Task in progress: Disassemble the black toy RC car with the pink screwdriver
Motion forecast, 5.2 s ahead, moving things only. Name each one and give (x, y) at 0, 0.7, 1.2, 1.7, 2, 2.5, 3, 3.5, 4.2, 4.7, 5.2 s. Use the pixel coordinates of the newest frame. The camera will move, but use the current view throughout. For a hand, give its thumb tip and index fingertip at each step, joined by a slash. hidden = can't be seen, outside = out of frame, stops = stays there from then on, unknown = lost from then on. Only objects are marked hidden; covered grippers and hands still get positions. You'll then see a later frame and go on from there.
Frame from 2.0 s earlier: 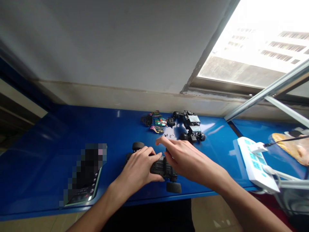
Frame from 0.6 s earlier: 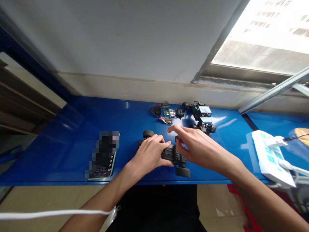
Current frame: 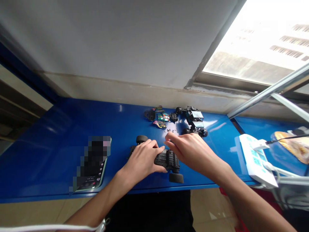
pink screwdriver: (169, 147) (169, 147) (174, 148) (172, 144) (174, 146) (171, 146) (174, 145) (174, 143) (174, 145) (178, 143) (185, 137)
left hand: (165, 171)/(163, 154) (165, 171)/(163, 155) (165, 171)/(164, 152) (164, 171)/(162, 155) (164, 171)/(164, 153) (164, 171)/(164, 153) (164, 171)/(164, 153) (164, 171)/(163, 155) (164, 171)/(164, 153) (164, 171)/(166, 150) (166, 149)/(169, 143)
right hand: (169, 143)/(168, 142) (169, 143)/(168, 142) (171, 146)/(165, 139) (167, 143)/(168, 140) (169, 144)/(167, 139) (169, 141)/(169, 139) (171, 143)/(164, 135) (168, 142)/(165, 135) (171, 144)/(165, 136) (180, 139)/(170, 134) (186, 132)/(181, 131)

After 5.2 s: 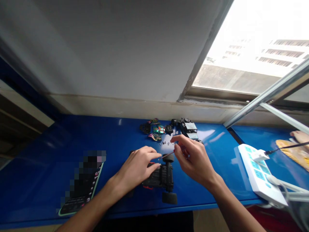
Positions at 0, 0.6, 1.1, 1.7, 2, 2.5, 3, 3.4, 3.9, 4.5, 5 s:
black toy RC car chassis: (149, 176) (147, 176) (147, 176) (147, 176) (147, 176) (146, 176) (145, 175) (145, 174) (146, 171) (148, 164) (153, 164)
pink screwdriver: (174, 151) (180, 140) (181, 141) (182, 142) (181, 143) (181, 145) (181, 146) (180, 144) (180, 144) (176, 147) (177, 156)
left hand: (159, 164)/(162, 158) (157, 141)/(155, 147) (158, 142)/(155, 145) (159, 141)/(156, 144) (155, 142)/(153, 146) (156, 192)/(155, 170) (138, 171)/(154, 172) (152, 176)/(147, 157) (155, 175)/(149, 166) (153, 170)/(157, 156) (158, 175)/(161, 160)
right hand: (175, 146)/(170, 145) (182, 135)/(178, 135) (184, 137)/(180, 136) (185, 138)/(181, 137) (183, 139)/(180, 138) (181, 139)/(181, 139) (181, 140)/(181, 140) (179, 138)/(179, 138) (178, 140)/(181, 138) (174, 148)/(180, 138) (175, 159)/(178, 149)

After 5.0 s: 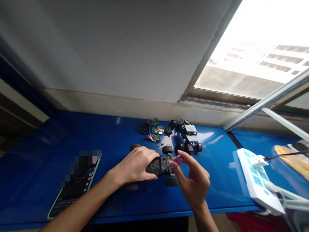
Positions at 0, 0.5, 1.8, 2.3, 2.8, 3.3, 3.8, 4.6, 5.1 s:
pink screwdriver: (176, 160) (171, 166) hidden hidden (163, 173) (166, 173) stops
left hand: (155, 178)/(158, 163) (155, 177)/(158, 163) (156, 177)/(156, 168) (155, 177)/(154, 170) stops
right hand: (174, 163)/(178, 153) (168, 165)/(173, 158) (164, 177)/(150, 170) (165, 175)/(154, 169) (165, 171)/(156, 165) (165, 171)/(158, 167) (166, 170)/(160, 168) (164, 171)/(157, 164) (165, 171)/(159, 168)

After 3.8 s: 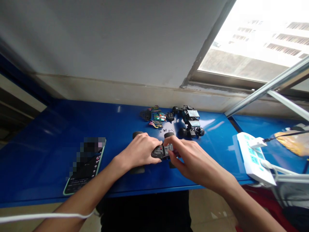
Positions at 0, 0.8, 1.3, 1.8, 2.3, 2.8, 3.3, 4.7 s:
right hand: (171, 150)/(165, 148) (169, 151)/(162, 146) (170, 151)/(164, 149) (171, 151)/(165, 148) (170, 150)/(169, 153) (168, 150)/(165, 149) (170, 149)/(165, 148) (170, 151)/(166, 145)

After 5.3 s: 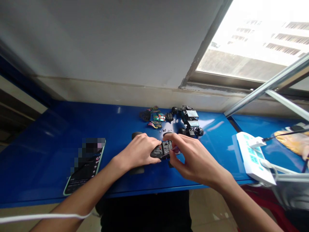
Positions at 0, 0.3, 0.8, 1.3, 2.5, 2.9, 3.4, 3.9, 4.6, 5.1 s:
pink screwdriver: (174, 150) (177, 148) (182, 147) (183, 145) (183, 123) stops
left hand: (159, 159)/(159, 149) (159, 163)/(159, 148) (162, 158)/(161, 158) (164, 154)/(161, 155) (158, 129)/(155, 131) (158, 132)/(158, 133) (154, 131)/(153, 132) (155, 133)/(155, 132) (157, 133)/(155, 132) (159, 130)/(156, 132)
right hand: (170, 150)/(163, 142) (174, 147)/(167, 141) (178, 145)/(172, 140) (179, 144)/(173, 140) (183, 120)/(182, 119) (181, 118)/(180, 117) stops

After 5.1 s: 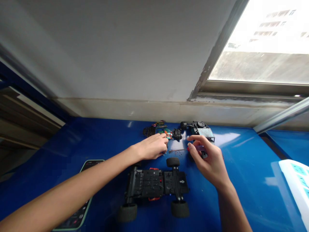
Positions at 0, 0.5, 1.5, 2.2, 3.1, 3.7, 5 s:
black toy RC car chassis: (154, 184) (154, 184) (154, 184) (146, 194) (144, 201) stops
pink screwdriver: (190, 150) (190, 150) (191, 154) (168, 169) (157, 189) (151, 190) (148, 198)
left hand: (164, 152)/(160, 155) (164, 152)/(160, 153) (160, 160)/(159, 161) (146, 214)/(150, 187) (146, 226)/(151, 188) (146, 225)/(151, 193) (146, 225)/(151, 190)
right hand: (190, 145)/(188, 143) (190, 145)/(188, 143) (186, 153)/(189, 152) (162, 170)/(167, 160) (153, 183)/(159, 181) (155, 192)/(146, 183) (151, 194)/(135, 180)

